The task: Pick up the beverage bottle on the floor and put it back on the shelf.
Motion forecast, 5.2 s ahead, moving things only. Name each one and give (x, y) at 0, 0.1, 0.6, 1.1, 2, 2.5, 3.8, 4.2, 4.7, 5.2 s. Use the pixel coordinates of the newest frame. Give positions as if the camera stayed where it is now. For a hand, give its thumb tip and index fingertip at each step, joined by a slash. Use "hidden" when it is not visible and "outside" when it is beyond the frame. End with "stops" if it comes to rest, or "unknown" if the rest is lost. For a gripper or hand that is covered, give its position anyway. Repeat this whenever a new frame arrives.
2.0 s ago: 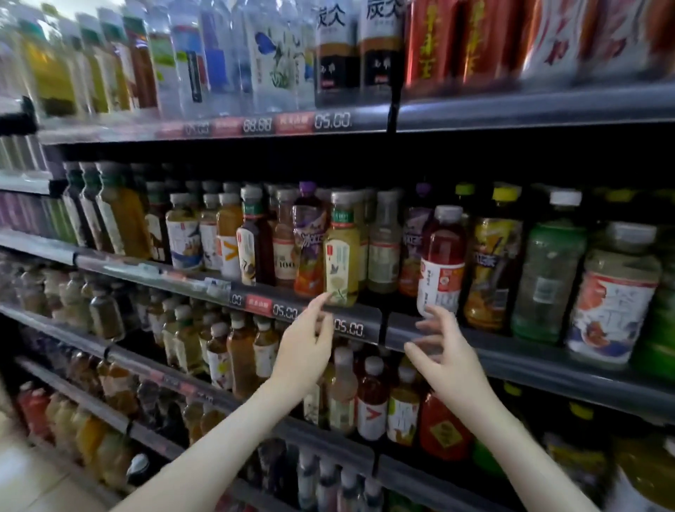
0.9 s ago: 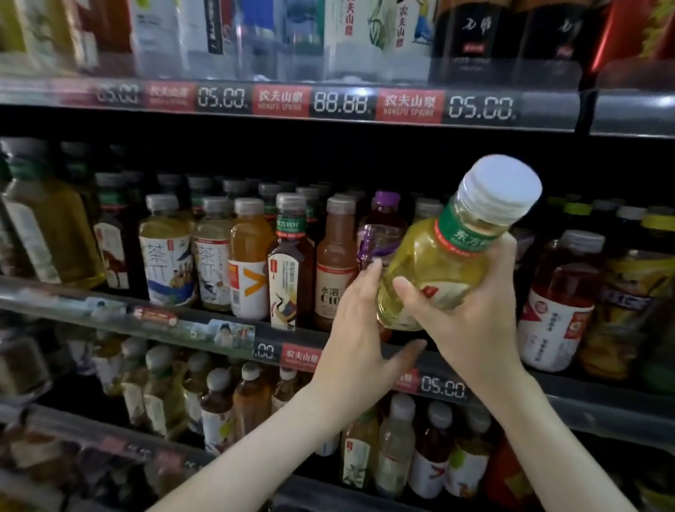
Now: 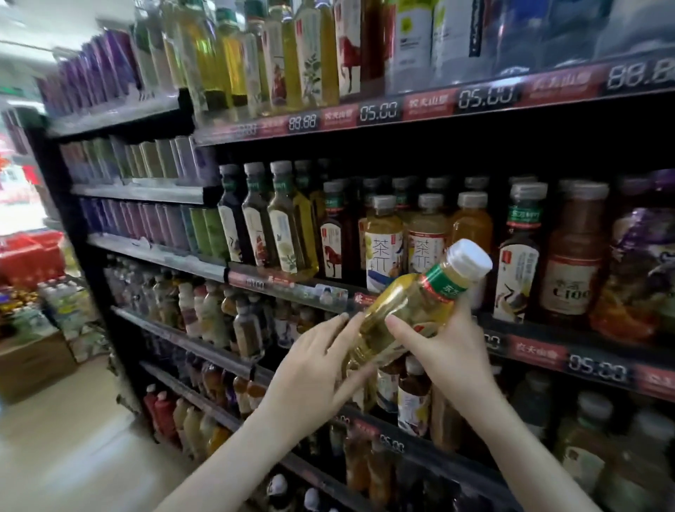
yellow jasmine tea bottle with green neck and flower label: (413, 306) (409, 295) (477, 262) (444, 273) (362, 236) stops
Cha Pi tea bottle with white and blue label: (384, 245) (384, 245) (384, 245) (377, 243) (250, 236) (252, 248) (327, 375) (290, 368) (263, 342) (251, 348)
left hand: (370, 363)/(359, 312) (338, 357)/(340, 318) (393, 256)/(362, 219) (398, 258)/(371, 236) (276, 253)/(259, 231) (280, 266)/(263, 243) (345, 388)/(354, 370) (315, 414)/(315, 383) (287, 364)/(282, 350) (273, 354)/(274, 357)
right hand: (386, 321)/(409, 293) (388, 308)/(412, 287) (449, 279)/(489, 247) (426, 273)/(457, 256) (340, 231)/(384, 210) (343, 266)/(374, 248) (348, 363)/(366, 359) (300, 370)/(311, 359) (283, 357)/(295, 350) (302, 352)/(297, 315)

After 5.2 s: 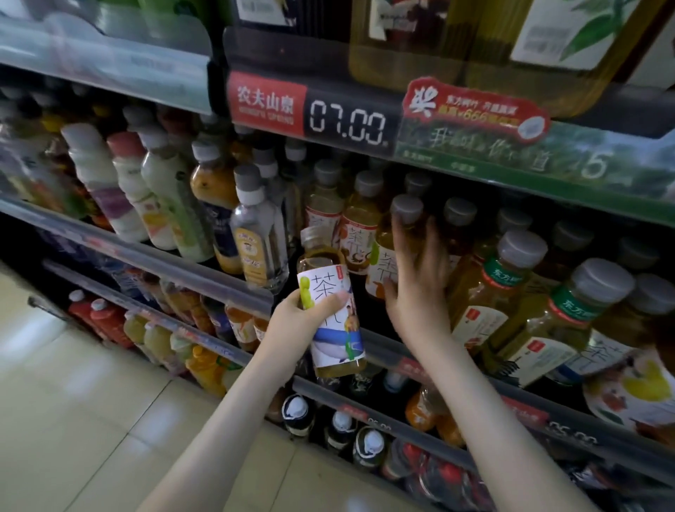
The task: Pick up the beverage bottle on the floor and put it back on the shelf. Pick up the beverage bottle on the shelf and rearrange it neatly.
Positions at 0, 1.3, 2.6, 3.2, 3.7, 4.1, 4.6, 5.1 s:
Cha Pi tea bottle with white and blue label: (329, 306) (389, 279) (402, 280) stops
green tea bottle with green neck and pagoda label: (548, 327) (548, 327) (581, 373) hidden hidden hidden outside outside
left hand: (344, 295)/(337, 295) (403, 310)/(379, 255) (580, 410)/(589, 307) unknown
right hand: (389, 282)/(396, 212) (383, 337)/(401, 294) (568, 400)/(599, 357) unknown

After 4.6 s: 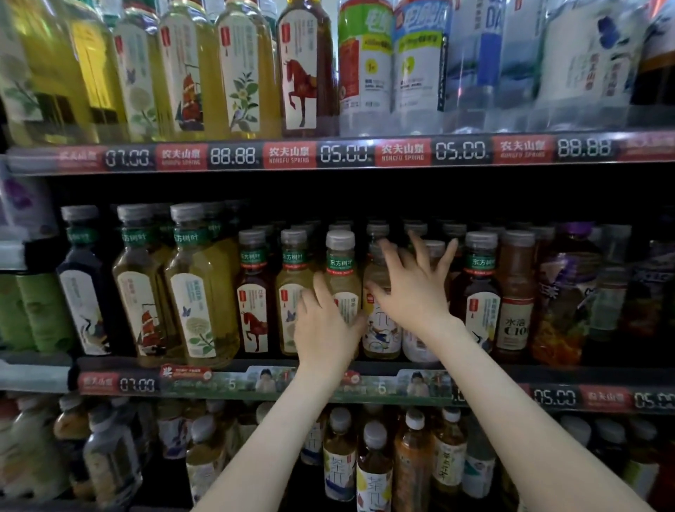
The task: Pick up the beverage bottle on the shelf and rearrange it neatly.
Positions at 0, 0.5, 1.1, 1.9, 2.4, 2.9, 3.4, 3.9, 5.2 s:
pale Cha Pi tea bottle with red-striped label: (381, 304) (383, 313) (370, 381) (320, 488) (309, 485) (261, 490) (138, 476) (166, 436) (144, 448)
oolong tea bottle with green neck and sailboat label: (270, 450) (270, 450) (270, 450) (270, 450) (270, 450) (270, 450) (270, 450) (270, 450) (256, 482)
left hand: (364, 313)/(315, 274) (348, 338)/(337, 274) (395, 429)/(363, 346) outside/(279, 457) (268, 494)/(273, 447) outside/(241, 471) (167, 487)/(131, 476) (180, 457)/(150, 448) (236, 509)/(223, 452)
right hand: (367, 275)/(380, 232) (367, 285)/(379, 254) (347, 337)/(355, 307) (291, 511)/(327, 460) (282, 504)/(319, 460) outside/(266, 462) (180, 505)/(201, 449) (189, 489)/(229, 447) (237, 486)/(251, 448)

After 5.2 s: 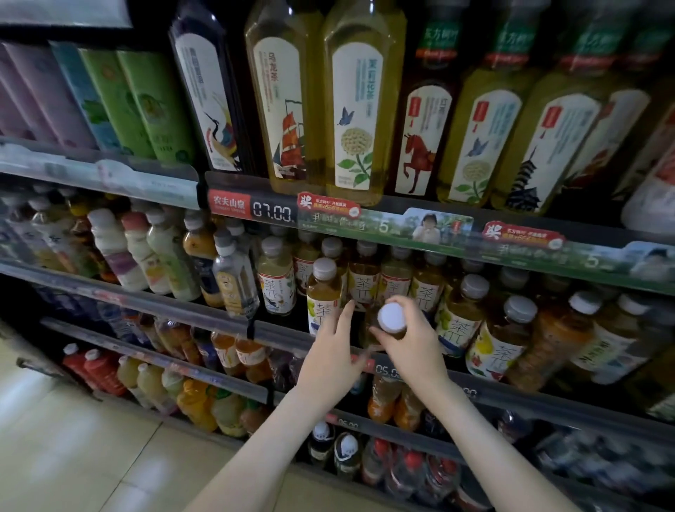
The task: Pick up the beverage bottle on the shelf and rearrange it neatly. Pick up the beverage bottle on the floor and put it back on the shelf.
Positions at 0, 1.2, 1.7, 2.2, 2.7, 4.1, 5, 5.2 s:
oolong tea bottle with green neck and sailboat label: (386, 327) (665, 132) (618, 133) (619, 122) stops
orange vitamin drink bottle with white V label: (654, 190) (654, 190) (654, 190) outside outside outside outside outside
left hand: (367, 346)/(353, 295) (587, 158)/(645, 30) (631, 158)/(670, 21) (619, 201)/outside outside outside outside (484, 511)/(484, 496)
right hand: (370, 327)/(383, 298) (639, 149)/outside (623, 139)/outside outside outside outside outside (498, 494)/(498, 478)

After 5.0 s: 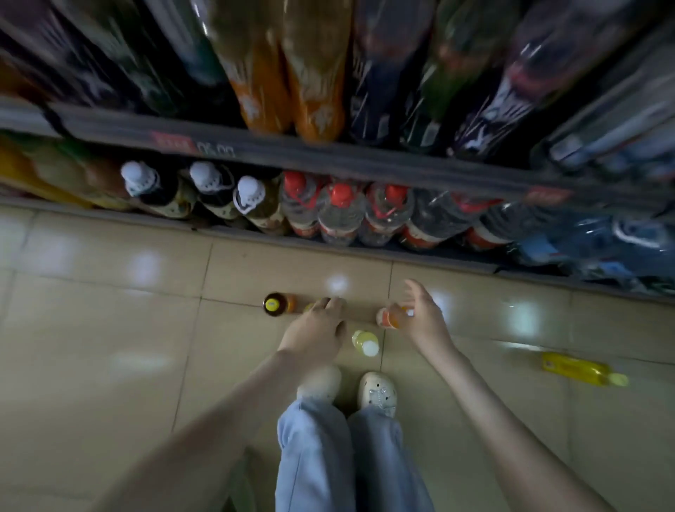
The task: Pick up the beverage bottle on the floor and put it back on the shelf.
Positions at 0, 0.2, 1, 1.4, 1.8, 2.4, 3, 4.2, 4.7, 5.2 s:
orange vitamin drink bottle with white V label: (393, 316) (422, 302) (422, 302) (422, 302) (422, 302) (422, 302) (407, 290) (432, 334) stops
brown tea bottle with orange wrap and printed white cap: hidden hidden hidden hidden outside (495, 340) (485, 323) hidden (487, 324) (487, 324)
left hand: (343, 317)/(345, 298) (434, 234)/(440, 208) unknown
right hand: (388, 301)/(403, 279) (476, 194)/(484, 163) unknown

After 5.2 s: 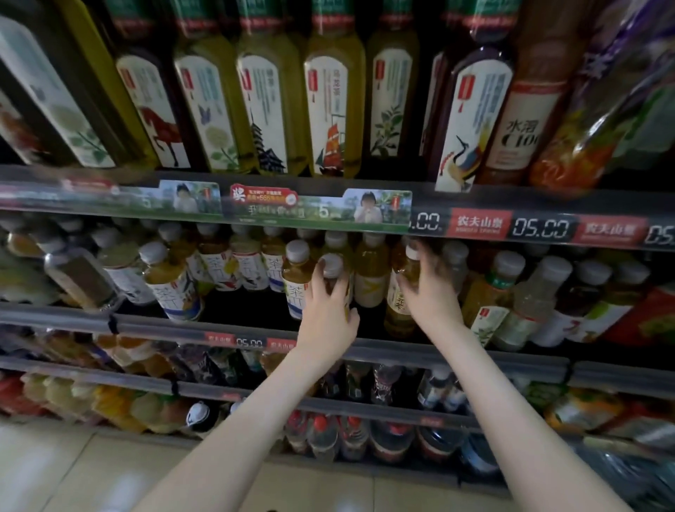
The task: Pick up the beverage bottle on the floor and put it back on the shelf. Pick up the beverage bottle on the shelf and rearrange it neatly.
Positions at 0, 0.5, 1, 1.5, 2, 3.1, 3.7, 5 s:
amber tea bottle with cream label and white cap: (404, 287) (419, 338) outside outside outside hidden hidden hidden
Cha Pi dark tea bottle with lemon label: (334, 285) (334, 285) (334, 285) hidden hidden (329, 298) (276, 311) (196, 338)
left hand: (351, 307)/(344, 266) (354, 384)/(353, 340) outside outside outside (248, 342)/(256, 305) (277, 347)/(269, 295) (189, 361)/(209, 341)
right hand: (396, 274)/(411, 235) (412, 339)/(435, 341) outside outside outside (321, 277)/(330, 252) (235, 295)/(241, 268) (291, 255)/(299, 232)

